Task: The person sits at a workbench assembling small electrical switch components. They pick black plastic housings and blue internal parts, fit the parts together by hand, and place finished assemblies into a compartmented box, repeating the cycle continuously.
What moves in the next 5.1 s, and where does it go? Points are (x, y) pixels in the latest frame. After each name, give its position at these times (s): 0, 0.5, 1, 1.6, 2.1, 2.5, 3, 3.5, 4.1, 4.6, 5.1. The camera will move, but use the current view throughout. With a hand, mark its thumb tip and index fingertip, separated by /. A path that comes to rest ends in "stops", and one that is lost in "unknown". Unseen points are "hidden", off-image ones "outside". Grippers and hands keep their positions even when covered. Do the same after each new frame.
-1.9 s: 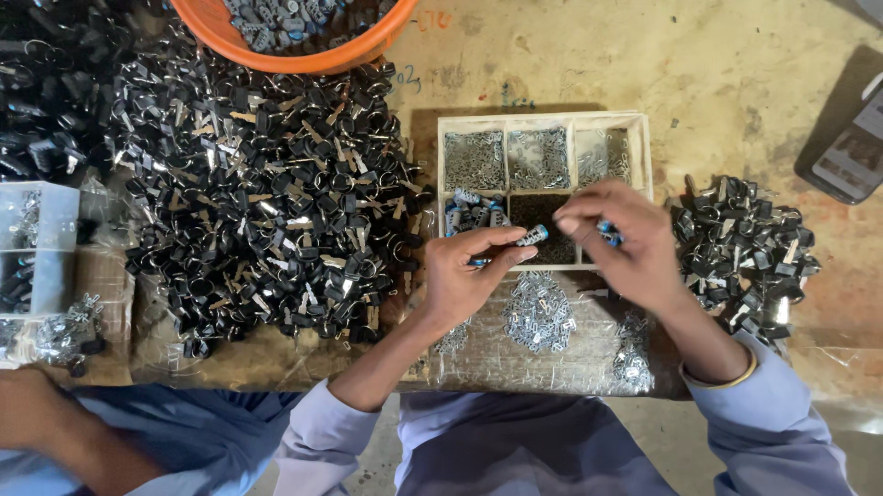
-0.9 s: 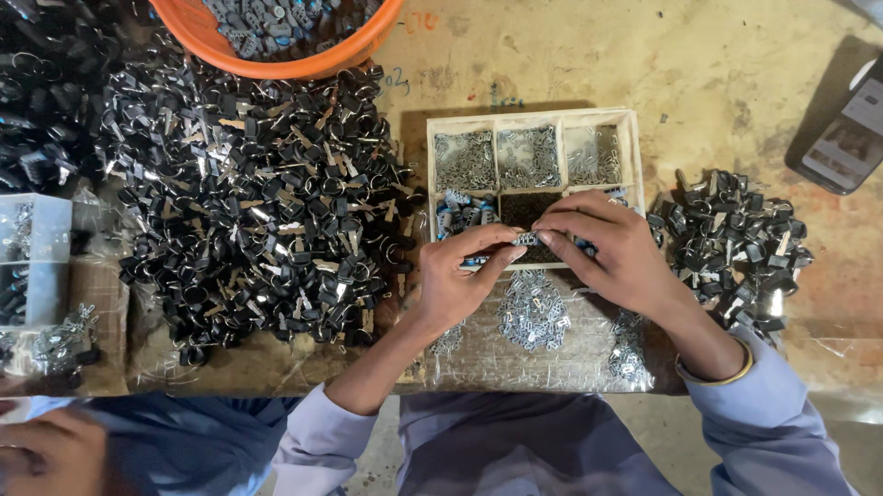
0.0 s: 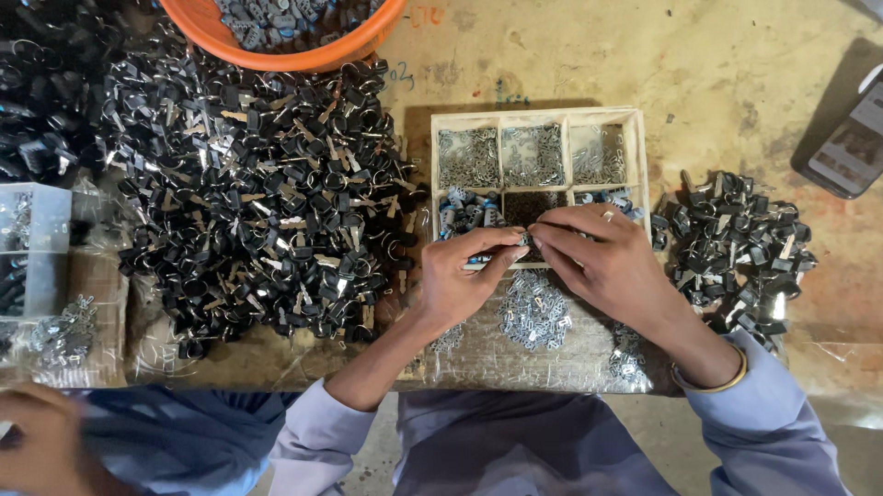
small metal cylinder with blue cap: (523, 238) (528, 241) (527, 239) (527, 241) (534, 233) (528, 234) (483, 358) (493, 385) (492, 379) (491, 374) (494, 368)
left hand: (517, 251)/(516, 235) (519, 253)/(520, 237) (515, 251)/(516, 235) (516, 248)/(517, 236) (519, 246)/(520, 233) (515, 249)/(512, 232) (473, 371)/(463, 359) (490, 395)/(483, 378) (488, 390)/(480, 373) (488, 387)/(480, 370) (494, 379)/(484, 365)
right hand: (543, 247)/(537, 231) (545, 253)/(546, 235) (547, 249)/(536, 231) (541, 240)/(533, 226) (581, 217)/(564, 177) (609, 296)/(607, 273) (579, 388)/(591, 347) (576, 379)/(602, 337) (571, 388)/(600, 333) (580, 395)/(572, 380) (557, 363)/(558, 354)

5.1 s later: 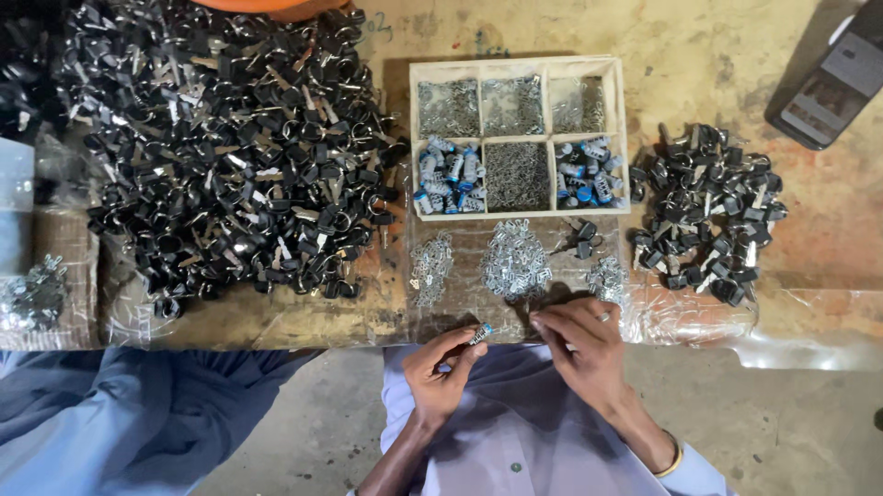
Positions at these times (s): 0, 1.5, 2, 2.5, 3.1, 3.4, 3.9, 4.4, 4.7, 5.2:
small metal cylinder with blue cap: (479, 335) (456, 328) (450, 333) (499, 332) (501, 329) (491, 332) (486, 334) (491, 332) (492, 329) (445, 333)
left hand: (479, 346)/(469, 332) (454, 343)/(445, 330) (451, 347)/(441, 334) (495, 348)/(487, 333) (496, 349)/(492, 335) (488, 348)/(479, 334) (485, 349)/(476, 333) (485, 346)/(480, 331) (481, 347)/(481, 331) (442, 348)/(435, 336)
right hand: (541, 327)/(541, 317) (482, 323)/(469, 301) (490, 351)/(479, 320) (542, 325)/(538, 314) (514, 346)/(517, 335) (525, 337)/(526, 310) (526, 362)/(526, 356) (508, 343)/(508, 325) (501, 342)/(505, 326) (474, 330)/(470, 301)

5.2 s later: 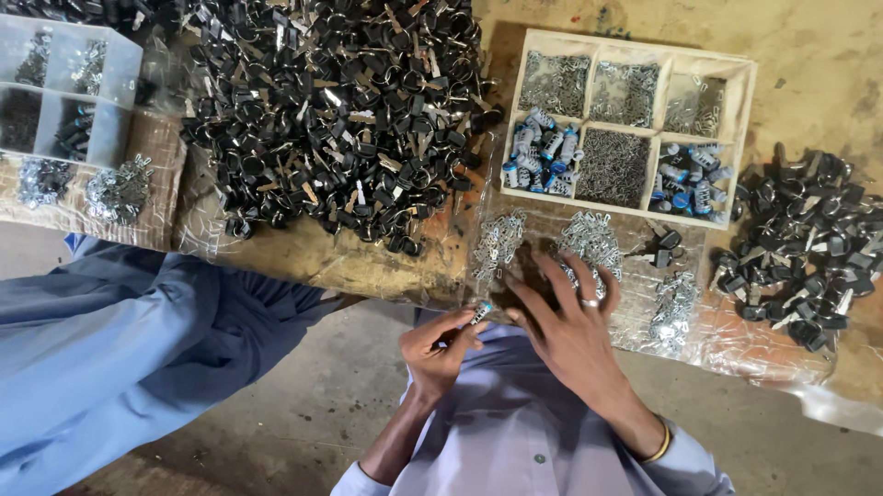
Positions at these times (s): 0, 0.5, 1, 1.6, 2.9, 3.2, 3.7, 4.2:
small metal cylinder with blue cap: (480, 313) (516, 319) (526, 320) (545, 341) (523, 326) (529, 325) (539, 325) (526, 323)
left hand: (474, 326)/(470, 313) (504, 332)/(502, 318) (519, 334)/(516, 318) (530, 351)/(533, 340) (515, 341)/(513, 323) (522, 338)/(519, 320) (521, 337)/(525, 325) (518, 336)/(517, 320)
right hand: (512, 316)/(515, 287) (558, 339)/(565, 331) (554, 337)/(555, 325) (553, 363)/(554, 346) (601, 365)/(598, 350) (559, 349)/(560, 339) (544, 346)/(552, 333) (595, 357)/(600, 340)

